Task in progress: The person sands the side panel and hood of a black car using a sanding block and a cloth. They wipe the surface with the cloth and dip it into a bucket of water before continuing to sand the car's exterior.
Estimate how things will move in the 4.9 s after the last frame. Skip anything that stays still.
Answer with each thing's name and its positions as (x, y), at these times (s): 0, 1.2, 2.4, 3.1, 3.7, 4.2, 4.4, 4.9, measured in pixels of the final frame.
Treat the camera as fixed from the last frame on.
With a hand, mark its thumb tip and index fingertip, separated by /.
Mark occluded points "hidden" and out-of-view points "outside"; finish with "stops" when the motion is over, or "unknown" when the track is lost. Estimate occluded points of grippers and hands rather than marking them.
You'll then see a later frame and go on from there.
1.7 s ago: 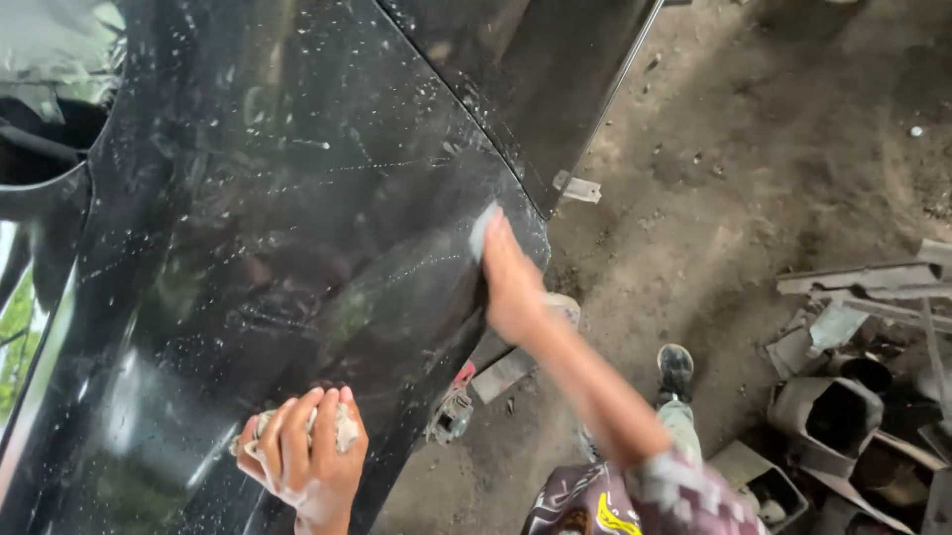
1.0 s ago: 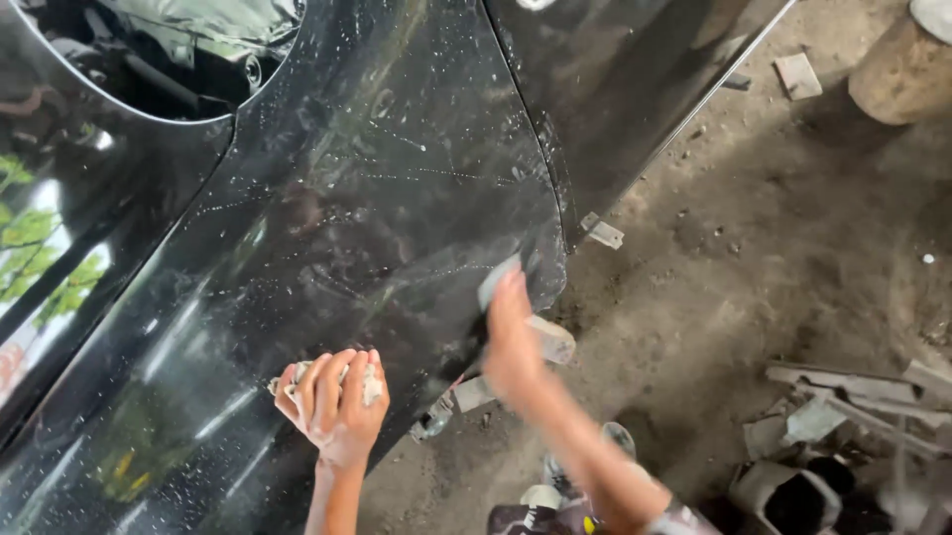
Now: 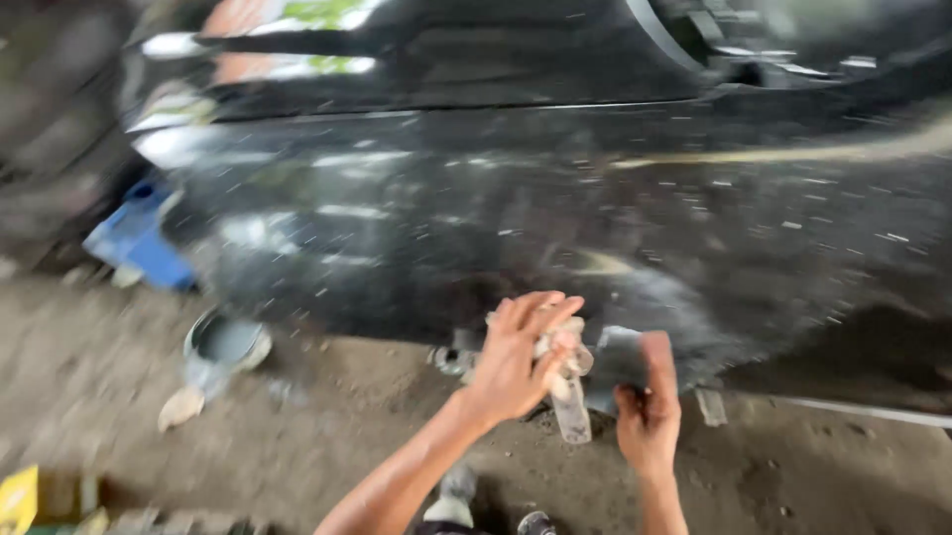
beige cloth: (553, 342) (297, 222) (864, 188) (439, 261) (345, 280) (210, 293) (246, 349) (198, 299)
gray sandpaper sanding block: (619, 367) (447, 332) (792, 390) (834, 368) (568, 323) (452, 337) (458, 336) (478, 348)
left hand: (568, 348)/(575, 305) (322, 229)/(305, 186) (868, 256)/(943, 219) (508, 255)/(484, 217) (388, 267)/(340, 236) (212, 280)/(189, 269) (262, 347)/(231, 327) (193, 285)/(176, 275)
right hand: (619, 389)/(650, 351) (445, 335)/(447, 319) (781, 390)/(797, 375) (821, 373)/(837, 351) (561, 329)/(573, 311) (444, 348)/(449, 331) (452, 348)/(462, 333) (468, 362)/(484, 347)

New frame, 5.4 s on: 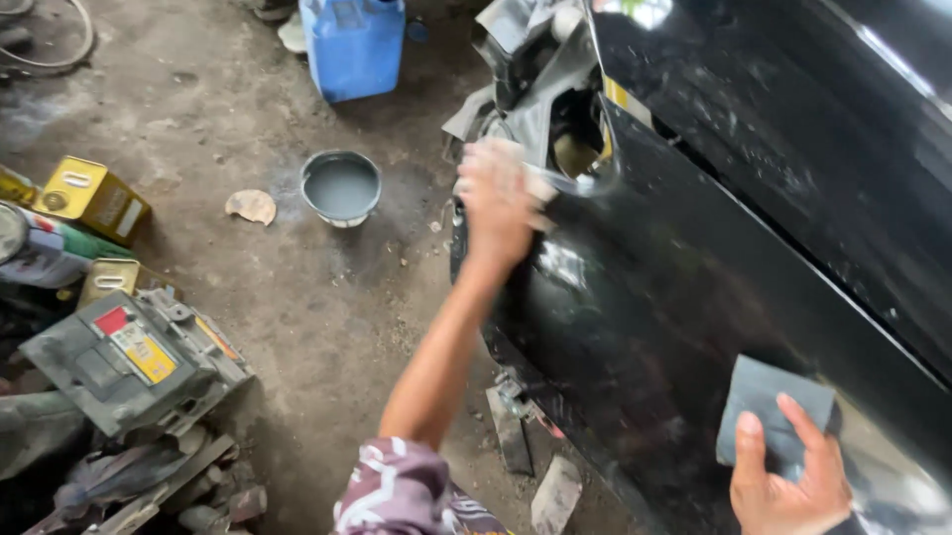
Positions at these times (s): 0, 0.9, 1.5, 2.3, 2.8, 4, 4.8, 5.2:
beige cloth: (506, 174) (476, 272) (451, 249) (716, 440) (574, 298) (663, 470) (544, 450) (689, 386)
gray sandpaper sanding block: (773, 415) (772, 443) (792, 462) (872, 486) (853, 505) (806, 513) (735, 511) (733, 516)
left hand: (536, 198)/(518, 159) (501, 282)/(471, 249) (460, 243)/(434, 222) (759, 489)/(778, 464) (602, 292)/(559, 261) (702, 475)/(661, 433) (525, 442)/(541, 436) (712, 400)/(683, 356)
right hand: (753, 425)/(782, 414) (750, 446)/(780, 431) (759, 466)/(795, 455) (844, 488)/(879, 467) (831, 506)/(860, 484) (790, 521)/(811, 496) outside/(748, 522) outside/(741, 518)

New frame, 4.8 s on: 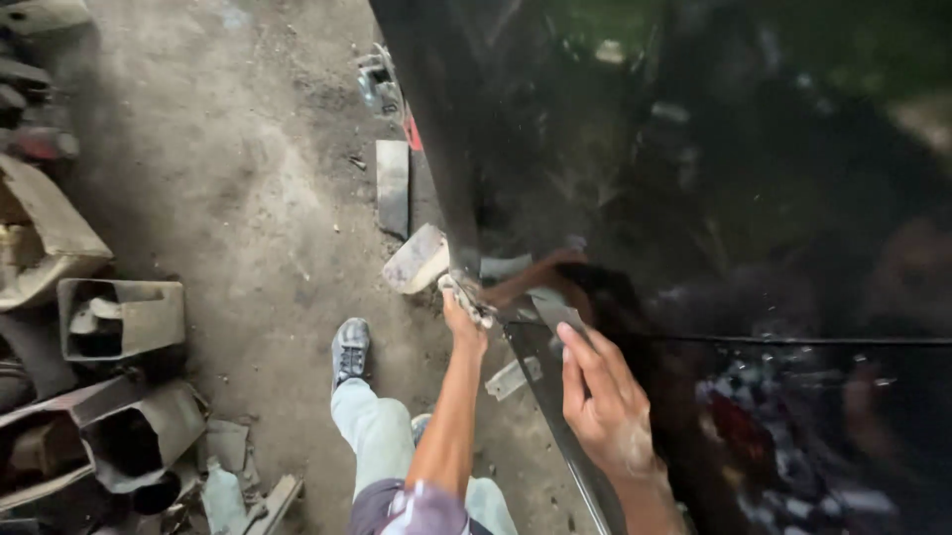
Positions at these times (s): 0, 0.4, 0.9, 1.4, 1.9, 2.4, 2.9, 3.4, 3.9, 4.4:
beige cloth: (467, 300) (540, 192) (616, 65) (651, 331) outside outside outside outside outside outside
gray sandpaper sanding block: (559, 318) (580, 333) (723, 394) outside (883, 452) (584, 382) (294, 221) outside outside outside
left hand: (448, 292)/(465, 287) (568, 209)/(533, 155) (677, 123)/(670, 2) (638, 349)/(684, 343) unknown
right hand: (568, 352)/(566, 326) (581, 361)/(586, 334) (705, 401)/(738, 383) (904, 419)/outside (846, 436)/(926, 441) (569, 386)/(596, 362) (305, 246)/(305, 211) outside outside outside

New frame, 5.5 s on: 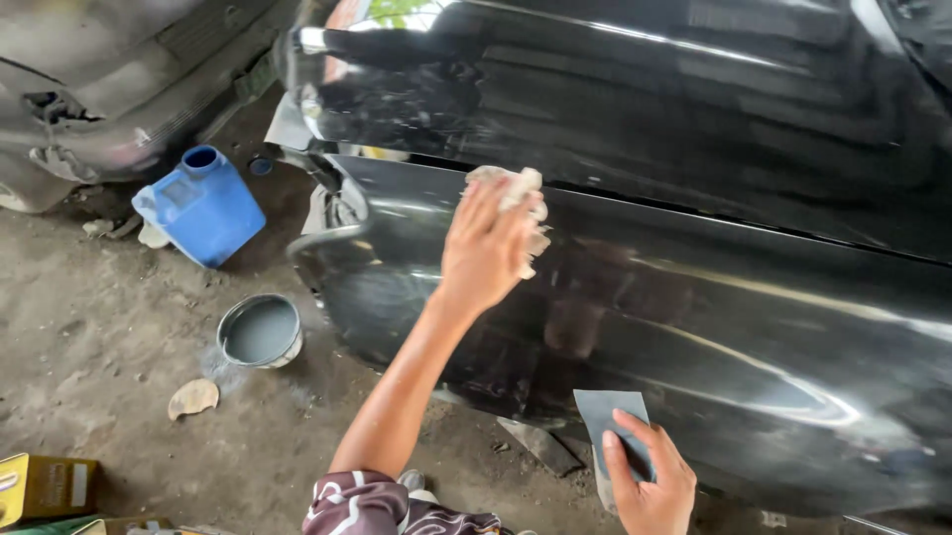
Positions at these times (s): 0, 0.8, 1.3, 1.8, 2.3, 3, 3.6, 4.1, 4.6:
beige cloth: (509, 208) (378, 306) (390, 389) (254, 449) (280, 439) (268, 393) (266, 344) (275, 348) (253, 286)
gray sandpaper sanding block: (614, 428) (537, 419) (458, 399) (280, 435) (307, 435) (287, 388) (270, 326) (275, 301) (295, 254)
left hand: (529, 224)/(535, 194) (401, 320)/(394, 291) (385, 382)/(385, 363) (246, 424)/(265, 423) (294, 443)/(280, 436) (271, 384)/(272, 391) (285, 344)/(285, 347) (283, 317)/(287, 323) (236, 282)/(245, 288)
right hand: (611, 434)/(623, 413) (531, 424)/(542, 401) (450, 408)/(461, 383) (277, 442)/(289, 416) (302, 452)/(309, 430) (285, 391)/(281, 393) (276, 329)/(269, 332) (270, 297)/(271, 306) (296, 257)/(313, 245)

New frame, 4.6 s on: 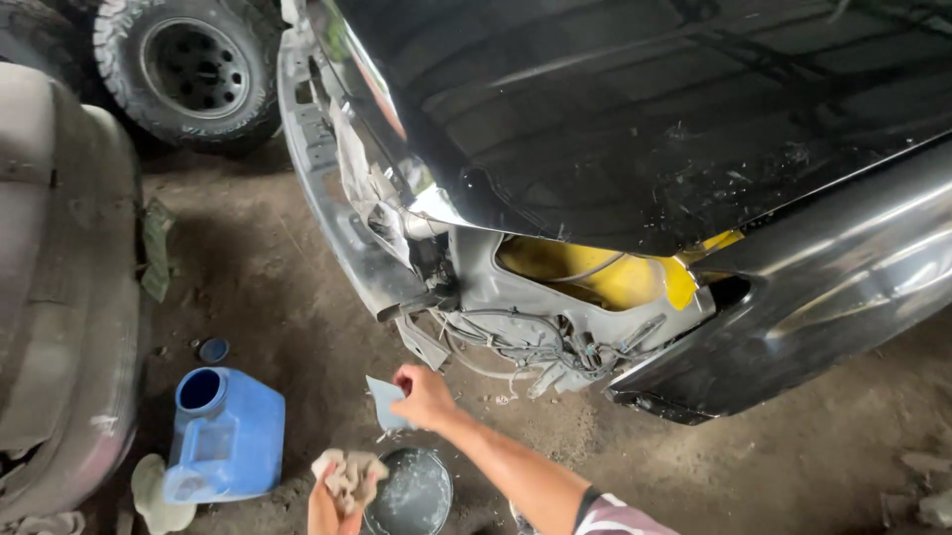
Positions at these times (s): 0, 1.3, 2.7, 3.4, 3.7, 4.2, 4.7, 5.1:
beige cloth: (351, 477) (314, 292) (382, 101) (373, 101) stops
gray sandpaper sanding block: (388, 403) (437, 267) (471, 120) (348, 195) (372, 182) (319, 178) (325, 194) (350, 183)
left hand: (328, 490)/(345, 487) (316, 285)/(315, 275) (387, 115)/(386, 80) (382, 112)/(378, 78) (380, 116)/(379, 80) stops
right hand: (394, 405)/(396, 380) (441, 272)/(445, 266) (439, 124)/(498, 119) (357, 199)/(397, 175) (359, 187)/(399, 176) (323, 181)/(354, 171) (330, 198)/(362, 187) (359, 185)/(386, 169)

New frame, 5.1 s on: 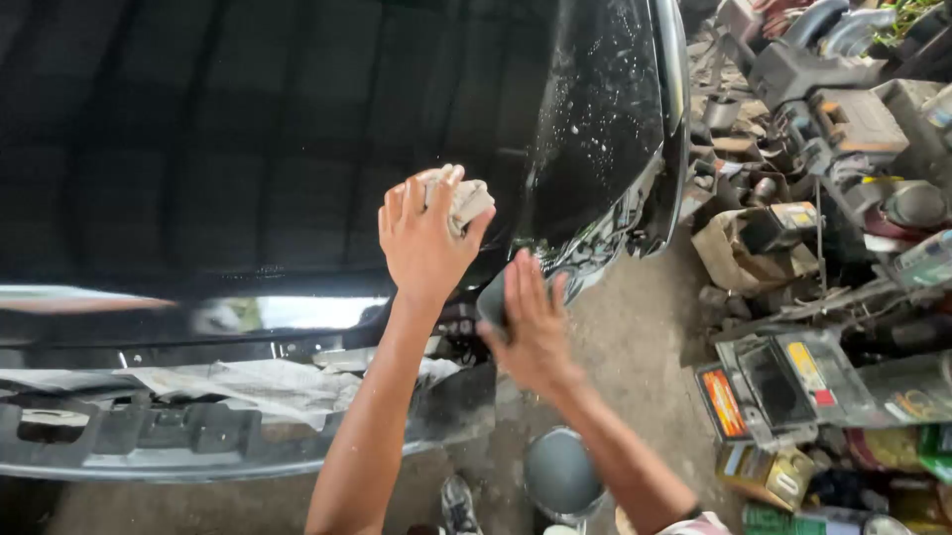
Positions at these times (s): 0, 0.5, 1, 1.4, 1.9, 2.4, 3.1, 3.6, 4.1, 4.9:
beige cloth: (461, 199) (473, 201) (482, 187) (484, 188) (488, 181) (511, 178) (541, 167) (620, 3) (571, 26) (476, 152)
gray sandpaper sanding block: (498, 299) (567, 211) (631, 109) (625, 92) (653, 33) (636, 53) (669, 37) outside outside outside
left hand: (481, 208)/(455, 173) (501, 195)/(472, 174) (503, 185)/(477, 168) (503, 180)/(478, 164) (495, 168)/(482, 166) (514, 163)/(501, 164) (551, 148)/(530, 152) (622, 15)/(614, 3) (581, 16)/(565, 27) (495, 133)/(474, 158)
right hand: (500, 292)/(534, 239) (563, 223)/(596, 167) (608, 150)/(640, 101) (606, 124)/(639, 75) (644, 77)/(651, 24) (643, 92)/(639, 30) (683, 54)/(657, 16) (672, 0)/outside (668, 17)/outside (658, 6)/outside

